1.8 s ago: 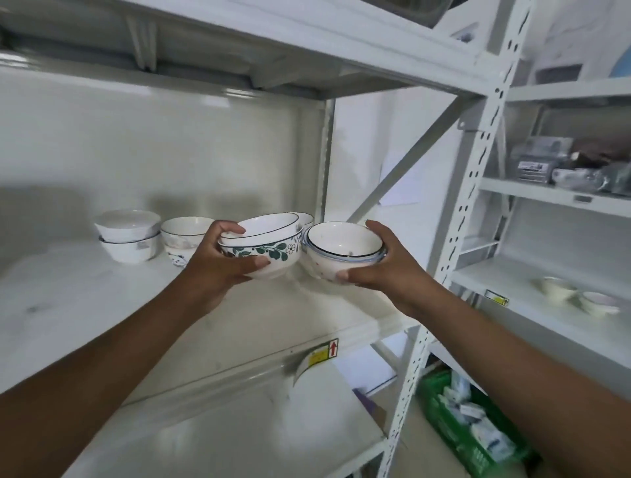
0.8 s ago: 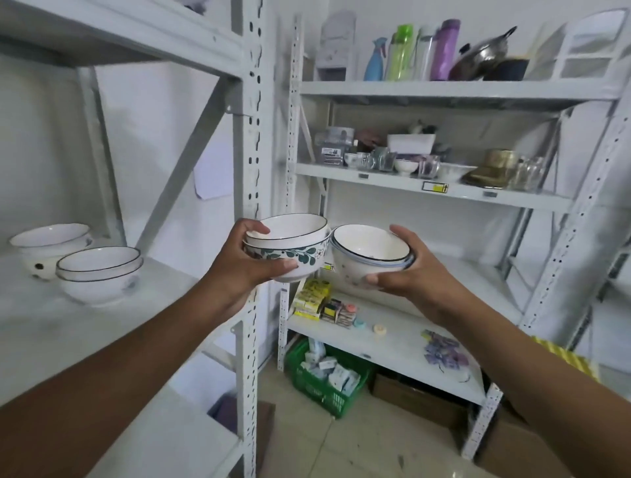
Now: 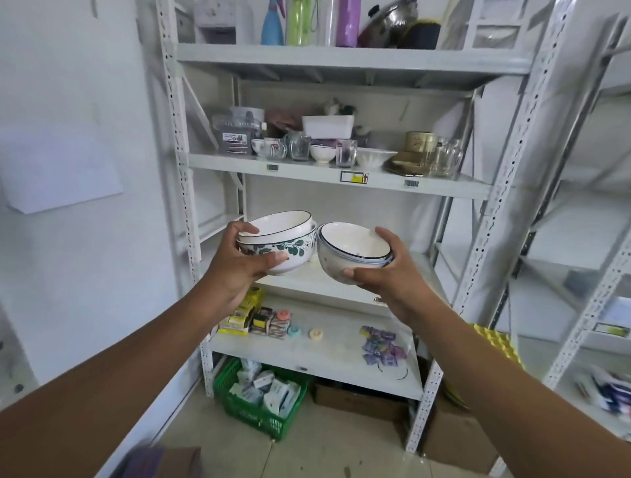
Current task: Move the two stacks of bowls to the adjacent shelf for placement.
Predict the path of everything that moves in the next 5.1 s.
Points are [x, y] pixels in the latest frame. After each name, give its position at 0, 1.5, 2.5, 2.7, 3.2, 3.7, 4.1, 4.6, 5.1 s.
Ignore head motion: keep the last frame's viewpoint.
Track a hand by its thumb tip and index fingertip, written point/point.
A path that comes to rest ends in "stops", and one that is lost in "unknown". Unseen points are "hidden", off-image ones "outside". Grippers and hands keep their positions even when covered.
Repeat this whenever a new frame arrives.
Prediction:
green leaf-patterned bowl stack: [278, 241] [321, 206] [348, 239] [347, 246] [345, 251] stops
blue-banded bowl stack: [354, 251] [351, 200] [376, 234] [375, 239] [371, 243] [369, 243] [369, 244] [372, 238] [372, 238]
left hand: [284, 259]/[260, 231] [322, 210]/[313, 202] [355, 244]/[342, 238] [355, 252]/[343, 243] [351, 258]/[342, 249] [347, 260]/[341, 251] [348, 249]/[340, 244] [336, 232]/[330, 232] [283, 229]/[277, 224]
right hand: [345, 276]/[370, 231] [354, 230]/[371, 211] [368, 257]/[386, 247] [367, 262]/[384, 253] [367, 266]/[379, 256] [361, 264]/[377, 255] [367, 263]/[383, 256] unknown

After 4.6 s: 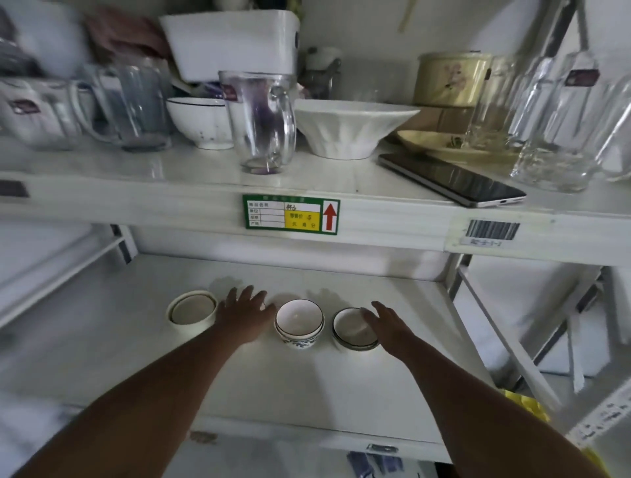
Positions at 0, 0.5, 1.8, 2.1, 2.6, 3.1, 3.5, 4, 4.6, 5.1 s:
left hand: [274, 303]/[265, 291] [133, 331]/[126, 309] unknown

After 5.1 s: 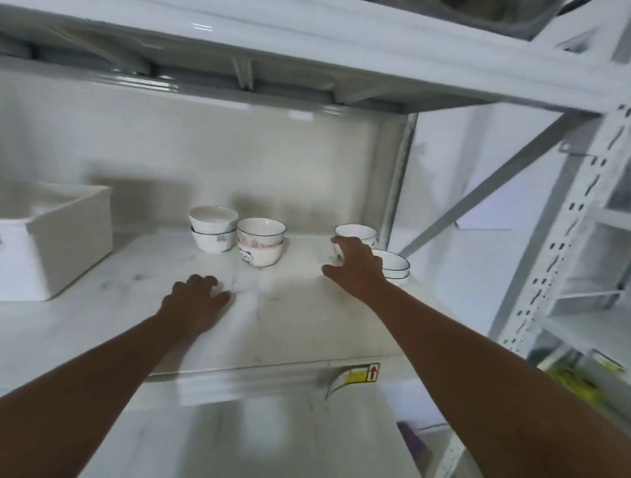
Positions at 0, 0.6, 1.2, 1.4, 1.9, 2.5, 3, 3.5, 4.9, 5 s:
polka-dot and red-rimmed bowl stack: [355, 238] [355, 238] [354, 239] [355, 239] [353, 239] [332, 247] [331, 247] [333, 244] [375, 252] [399, 260]
black-rimmed white bowl stack: [391, 268] [382, 269] [392, 261] [392, 260] [391, 259] [387, 258] [389, 258] [390, 257] [452, 290] [485, 306]
left hand: [226, 290]/[214, 280] [329, 269]/[298, 248] [374, 254]/[337, 229] [373, 257]/[344, 230] [360, 250]/[345, 230] [341, 262]/[323, 230] [345, 260]/[323, 234] [347, 257]/[324, 231] [376, 276]/[361, 234] [399, 285]/[383, 239]
right hand: [324, 267]/[333, 240] [375, 281]/[401, 248] [385, 274]/[401, 248] [387, 274]/[397, 247] [385, 274]/[386, 250] [384, 271]/[388, 244] [383, 268]/[386, 244] [382, 270]/[388, 247] [435, 308]/[468, 271] [463, 326]/[506, 286]

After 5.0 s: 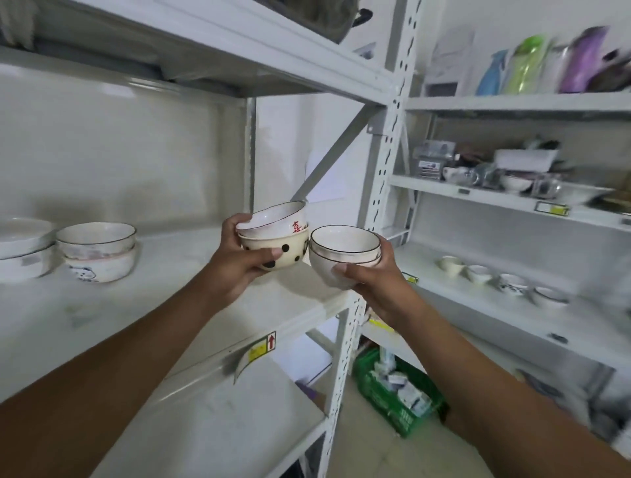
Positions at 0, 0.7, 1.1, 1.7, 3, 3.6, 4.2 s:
polka-dot and red-rimmed bowl stack: [273, 236] [432, 258] [465, 253] [481, 239] [465, 231] [458, 238] [448, 254]
black-rimmed white bowl stack: [345, 255] [523, 290] [555, 284] [553, 262] [509, 240] [493, 241] [473, 257]
left hand: [280, 256]/[256, 219] [442, 283]/[414, 236] [477, 270]/[447, 236] [493, 252]/[468, 227] [473, 238]/[457, 224] [462, 246]/[451, 233] [452, 261]/[442, 252]
right hand: [334, 274]/[354, 236] [498, 299]/[529, 276] [529, 293]/[555, 279] [535, 275]/[555, 260] [500, 251]/[512, 245] [484, 253]/[498, 247] [464, 270]/[480, 265]

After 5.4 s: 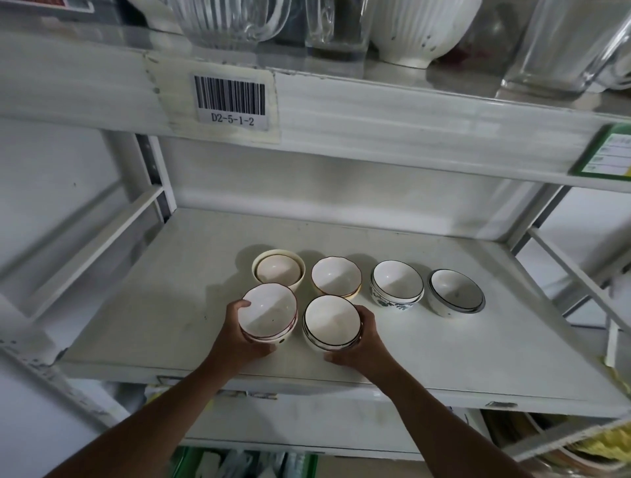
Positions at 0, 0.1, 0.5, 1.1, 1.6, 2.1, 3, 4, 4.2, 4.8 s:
left hand: [278, 349]/[253, 305] [277, 348]/[253, 301] [264, 336]/[253, 290] [190, 283]/[171, 262] outside unknown
right hand: [329, 367]/[350, 314] [328, 365]/[350, 308] [335, 326]/[353, 288] [298, 257]/[306, 237] [147, 296]/[144, 278] outside unknown

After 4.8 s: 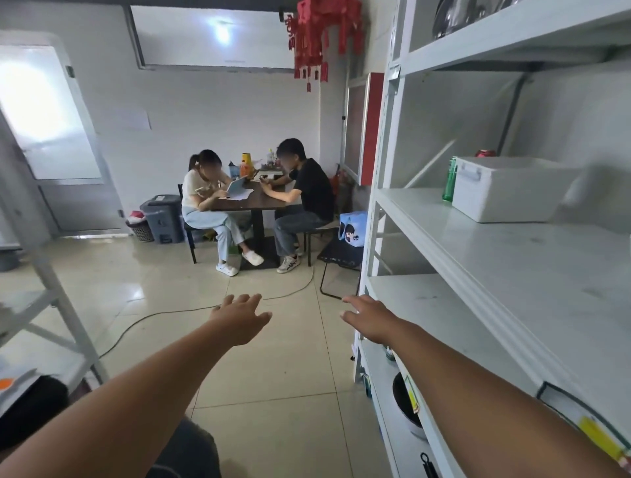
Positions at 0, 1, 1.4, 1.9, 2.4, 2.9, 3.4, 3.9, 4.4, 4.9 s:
left hand: [270, 312]/[258, 294] [338, 216]/[335, 209] [453, 217]/[457, 207] [573, 250]/[568, 228] outside/[614, 218] outside outside outside outside outside
right hand: [342, 310]/[342, 298] [351, 203]/[354, 199] [484, 206]/[497, 204] outside outside outside outside outside outside outside

